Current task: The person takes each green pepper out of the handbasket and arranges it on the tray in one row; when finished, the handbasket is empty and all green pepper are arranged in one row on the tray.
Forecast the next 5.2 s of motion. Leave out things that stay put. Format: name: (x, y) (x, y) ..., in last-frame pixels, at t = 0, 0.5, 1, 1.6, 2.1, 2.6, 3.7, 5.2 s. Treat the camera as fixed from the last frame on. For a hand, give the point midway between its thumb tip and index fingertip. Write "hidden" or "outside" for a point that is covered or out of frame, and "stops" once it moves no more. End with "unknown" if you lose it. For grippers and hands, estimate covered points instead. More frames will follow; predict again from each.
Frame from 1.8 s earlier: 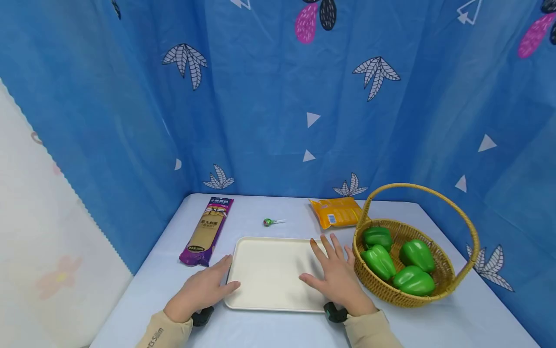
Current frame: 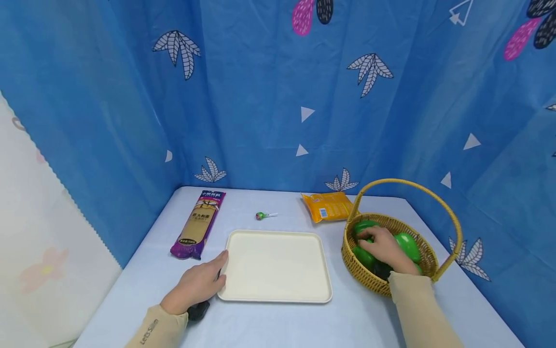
green bell pepper: (364, 255) (365, 255) (361, 248) (362, 248) (366, 238) (310, 232) (239, 237) (239, 236)
right hand: (359, 243) (361, 246) (365, 235) (360, 236) (369, 223) (311, 220) (236, 227) (315, 198)

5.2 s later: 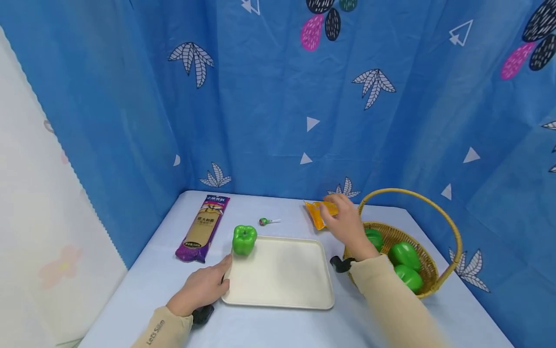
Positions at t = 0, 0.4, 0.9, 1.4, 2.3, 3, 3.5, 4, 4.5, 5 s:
right hand: (321, 204) (371, 218) (375, 227) (373, 232) (365, 233) (365, 235) (363, 235) (361, 235) (360, 236) (364, 230)

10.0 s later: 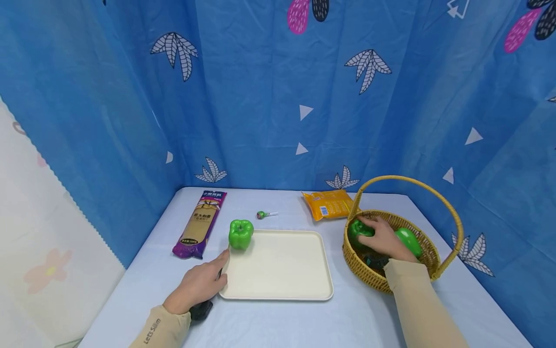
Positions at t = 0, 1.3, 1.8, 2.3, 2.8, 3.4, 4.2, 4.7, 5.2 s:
dark green bell pepper: (361, 233) (372, 224) (325, 225) (272, 231) (264, 237) stops
green bell pepper: (408, 242) (408, 242) (408, 242) (408, 242) (408, 242) (408, 242) (408, 242) (408, 242) (389, 239)
right hand: (360, 227) (370, 217) (321, 220) (267, 230) (259, 235) (260, 236) (330, 213) (385, 218) (387, 228)

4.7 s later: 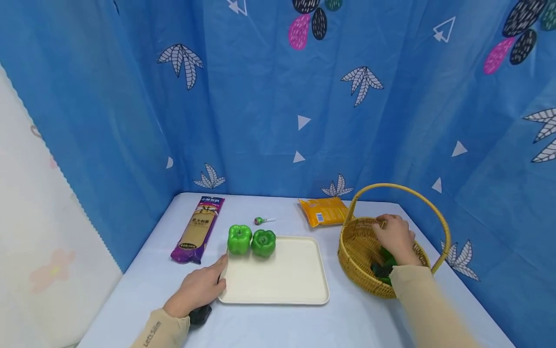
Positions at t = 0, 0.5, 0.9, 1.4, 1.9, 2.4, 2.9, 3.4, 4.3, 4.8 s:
green bell pepper: (388, 253) (378, 246) (371, 240) (361, 242) (360, 240) (359, 240) (359, 240) (359, 238) (362, 235) (362, 234)
right hand: (378, 223) (380, 233) (374, 234) (361, 232) (356, 235) (357, 237) (357, 237) (363, 230) stops

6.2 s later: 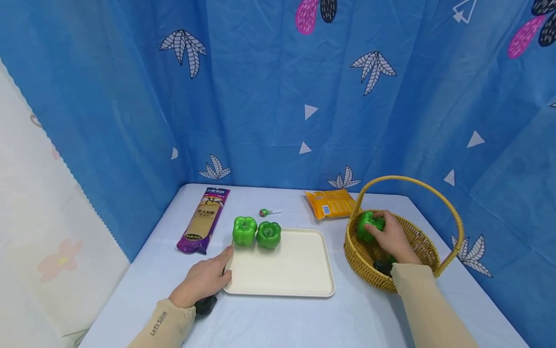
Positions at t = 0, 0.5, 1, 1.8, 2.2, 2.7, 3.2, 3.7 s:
green bell pepper: (370, 226) (376, 217) (365, 217) (295, 230) (292, 235) stops
right hand: (371, 220) (377, 212) (367, 213) (291, 228) (289, 234) (288, 229) (288, 228) (337, 213)

